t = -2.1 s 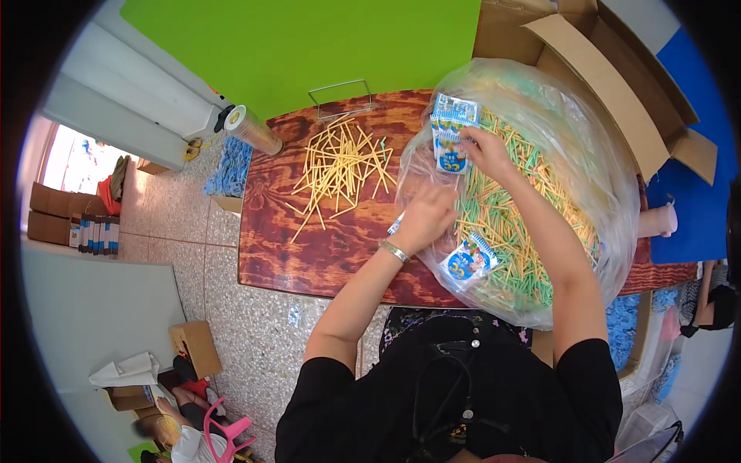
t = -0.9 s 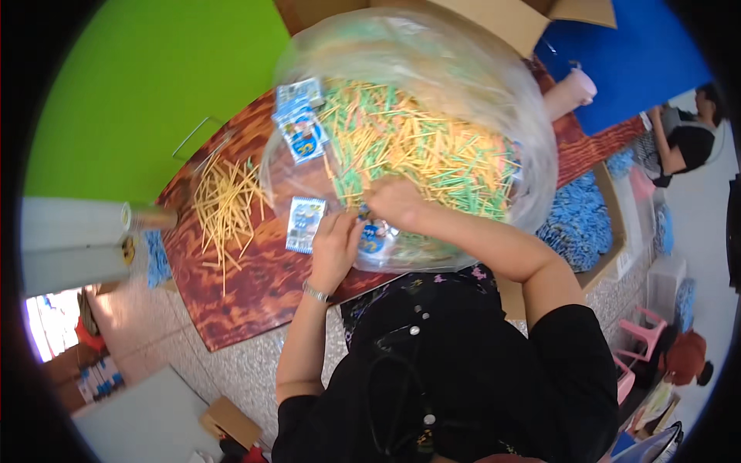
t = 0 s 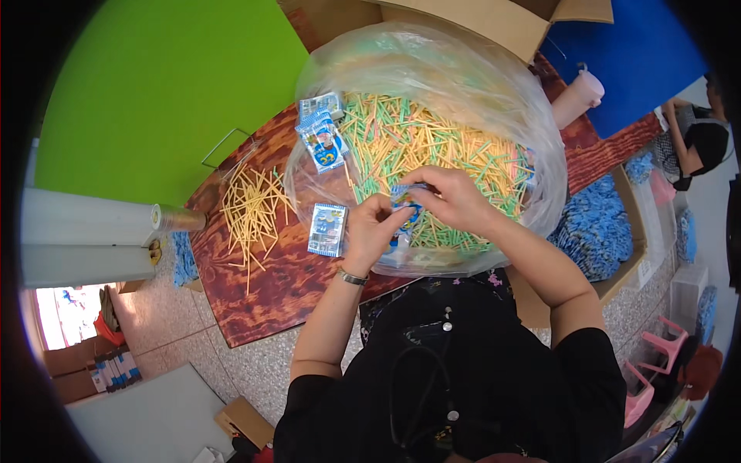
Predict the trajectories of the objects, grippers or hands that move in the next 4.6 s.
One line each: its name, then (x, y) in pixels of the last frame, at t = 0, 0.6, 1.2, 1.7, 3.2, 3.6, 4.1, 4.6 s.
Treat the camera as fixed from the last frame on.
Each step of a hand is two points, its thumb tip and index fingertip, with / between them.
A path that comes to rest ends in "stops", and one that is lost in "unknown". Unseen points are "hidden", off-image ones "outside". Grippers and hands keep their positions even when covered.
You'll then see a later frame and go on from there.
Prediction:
blue and white candy packet: (404, 206) (422, 211) (425, 215) (421, 212) (368, 237) (337, 215) (332, 207) (313, 198)
bunch of candy straws: hidden hidden hidden (515, 145) hidden (330, 161) (340, 185) hidden
left hand: (406, 210)/(400, 212) (419, 221)/(414, 218) (427, 225)/(412, 230) (422, 222)/(412, 225) (371, 242)/(368, 232) (346, 219)/(331, 219) (341, 209)/(327, 204) (327, 201)/(315, 192)
right hand: (412, 196)/(407, 185) (512, 112)/(508, 103) (503, 157)/(519, 165) (509, 150)/(514, 154) (354, 177)/(355, 171) (335, 171)/(340, 157) (355, 194)/(358, 172) (314, 188)/(294, 169)

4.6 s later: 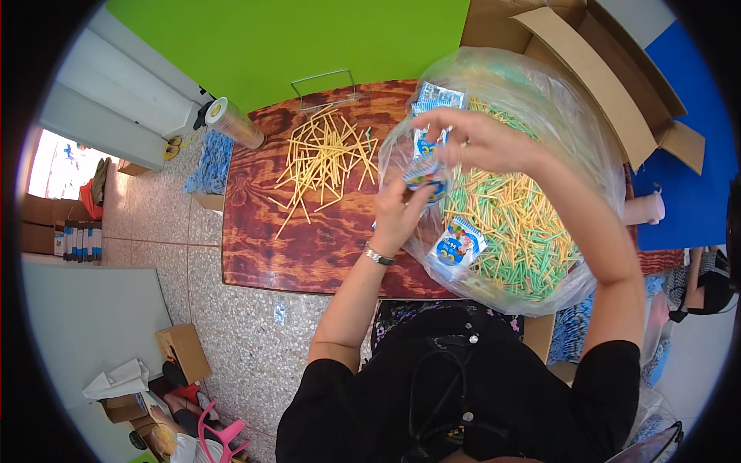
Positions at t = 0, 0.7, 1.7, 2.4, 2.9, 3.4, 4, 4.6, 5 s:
blue and white candy packet: (425, 179) (436, 151) (431, 134) (439, 137) stops
blue and white candy packet: (456, 248) (456, 248) (456, 248) (473, 241) (504, 234) (501, 229) (503, 232) (510, 205) (527, 210)
bunch of candy straws: hidden hidden hidden hidden hidden hidden hidden (573, 246) (539, 228)
left hand: (429, 189)/(422, 175) (434, 143)/(435, 141) (434, 129)/(422, 120) (463, 235)/(460, 232) (485, 244)/(469, 241) (491, 246)/(475, 241) (490, 246)/(480, 242) (503, 219)/(507, 205) (524, 215)/(532, 207)
right hand: (444, 174)/(429, 144) (481, 170)/(479, 165) (471, 212)/(476, 203) (485, 224)/(484, 216) (514, 236)/(513, 222) (567, 229)/(573, 243) (569, 229)/(569, 231) (569, 237)/(564, 244) (537, 212)/(528, 214)

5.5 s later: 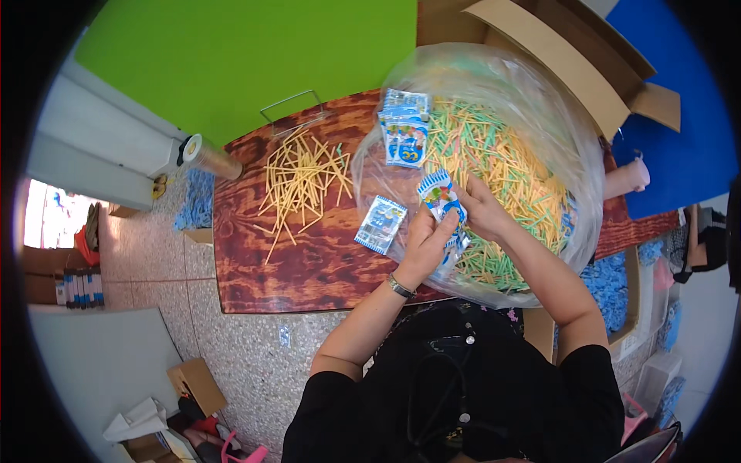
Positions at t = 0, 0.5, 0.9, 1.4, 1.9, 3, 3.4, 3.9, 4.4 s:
blue and white candy packet: (442, 200) (407, 221) (391, 224) (392, 208) (400, 200) (405, 142) (404, 149) stops
blue and white candy packet: hidden (436, 244) (436, 244) (436, 244) (436, 244) (436, 244) (440, 241) (459, 231) (469, 229)
bunch of candy straws: (462, 176) (425, 174) (416, 166) (405, 157) (411, 188) hidden hidden hidden hidden
left hand: (454, 212)/(454, 198) (416, 224)/(412, 207) (399, 232)/(394, 229) (396, 222)/(382, 218) (406, 208)/(393, 201) (412, 170)/(410, 158) (432, 217)/(426, 207) (449, 237)/(448, 232) (468, 239)/(448, 239)
right hand: (452, 181)/(444, 180) (422, 181)/(415, 183) (425, 182)/(422, 175) (415, 164)/(416, 155) (430, 189)/(424, 168) (444, 227)/(450, 212) (452, 217)/(456, 209) (463, 227)/(466, 218) (567, 177)/(560, 167)

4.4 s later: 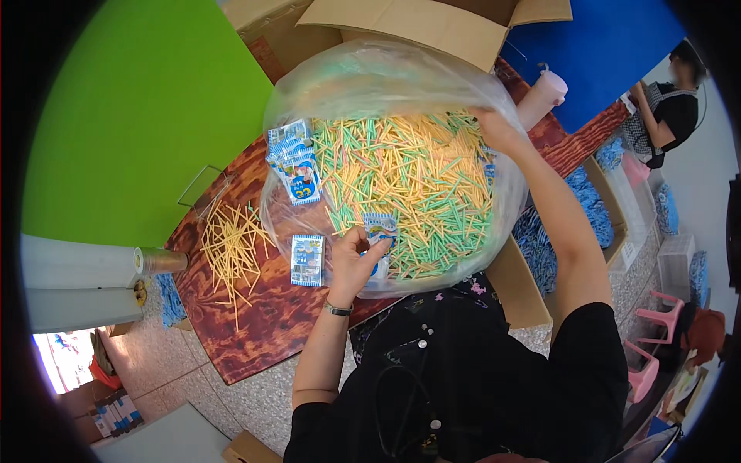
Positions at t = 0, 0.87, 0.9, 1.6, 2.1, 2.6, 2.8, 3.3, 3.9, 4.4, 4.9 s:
blue and white candy packet: (379, 233) (377, 234) (377, 234) (363, 239) (347, 255) (307, 238) (303, 236) (305, 230) (299, 188) stops
blue and white candy packet: hidden hidden hidden hidden hidden (357, 263) (357, 263) (357, 263) (357, 263) (357, 263) (362, 249)
bunch of candy straws: hidden hidden hidden (431, 130) (368, 162) (300, 203) (302, 217) (309, 208) hidden hidden hidden
left hand: (385, 241)/(367, 250) (379, 246)/(375, 240) (379, 246)/(375, 240) (371, 247)/(365, 247) (353, 257)/(347, 253) (319, 243)/(306, 245) (316, 240)/(303, 241) (317, 230)/(302, 224) (303, 214)/(289, 199) (319, 206)/(309, 190) (359, 247)/(355, 242)
right hand: (474, 128)/(463, 122) (451, 143)/(468, 139) (453, 143)/(468, 139) (429, 124)/(421, 134) (324, 207)/(327, 201) (306, 213)/(310, 197) (313, 226)/(319, 205) (322, 217)/(302, 201) (308, 178)/(305, 170) (369, 242)/(368, 223) (367, 225)/(366, 216)

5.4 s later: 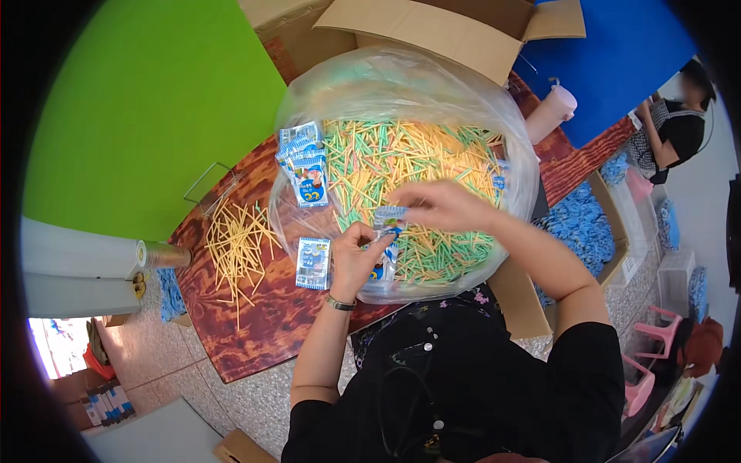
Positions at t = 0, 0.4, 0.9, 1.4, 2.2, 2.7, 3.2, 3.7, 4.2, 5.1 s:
blue and white candy packet: (388, 227) (392, 223) (391, 216) (392, 214) (368, 217) (353, 215) (355, 216) (353, 209) (318, 190) (312, 189)
bunch of candy straws: hidden hidden hidden (442, 151) (372, 208) hidden hidden hidden hidden hidden
left hand: (388, 238)/(374, 244) (394, 236)/(382, 242) (393, 232)/(384, 235) (394, 228)/(384, 229) (372, 221)/(360, 217) (358, 225)/(349, 222) (360, 226)/(351, 222) (357, 222)/(348, 216) (321, 199)/(317, 192) (367, 247)/(362, 245)
right hand: (416, 203)/(408, 194) (477, 163)/(485, 165) (477, 155)/(482, 154) (438, 158)/(441, 171) (390, 210)/(393, 183) (424, 166)/(418, 158) (411, 179)/(404, 173) (360, 175)/(351, 164) (354, 198)/(343, 186) (375, 230)/(377, 223)

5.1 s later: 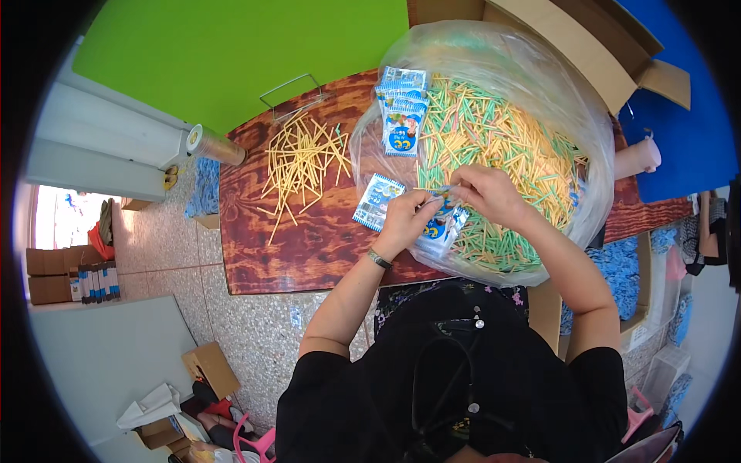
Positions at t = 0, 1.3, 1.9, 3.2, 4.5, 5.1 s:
blue and white candy packet: (441, 212) (469, 194) (467, 196) (478, 143) (492, 190) (481, 179)
bunch of candy straws: hidden hidden hidden (511, 197) (524, 139) (527, 128)
left hand: (439, 208)/(434, 204) (469, 205)/(451, 207) (469, 207)/(445, 211) (481, 144)/(491, 137) (490, 189)/(503, 177) (483, 187)/(480, 180)
right hand: (457, 193)/(461, 188) (544, 205)/(556, 196) (541, 201)/(552, 192) (501, 176)/(490, 184) (518, 146)/(510, 141) (525, 136)/(527, 149)

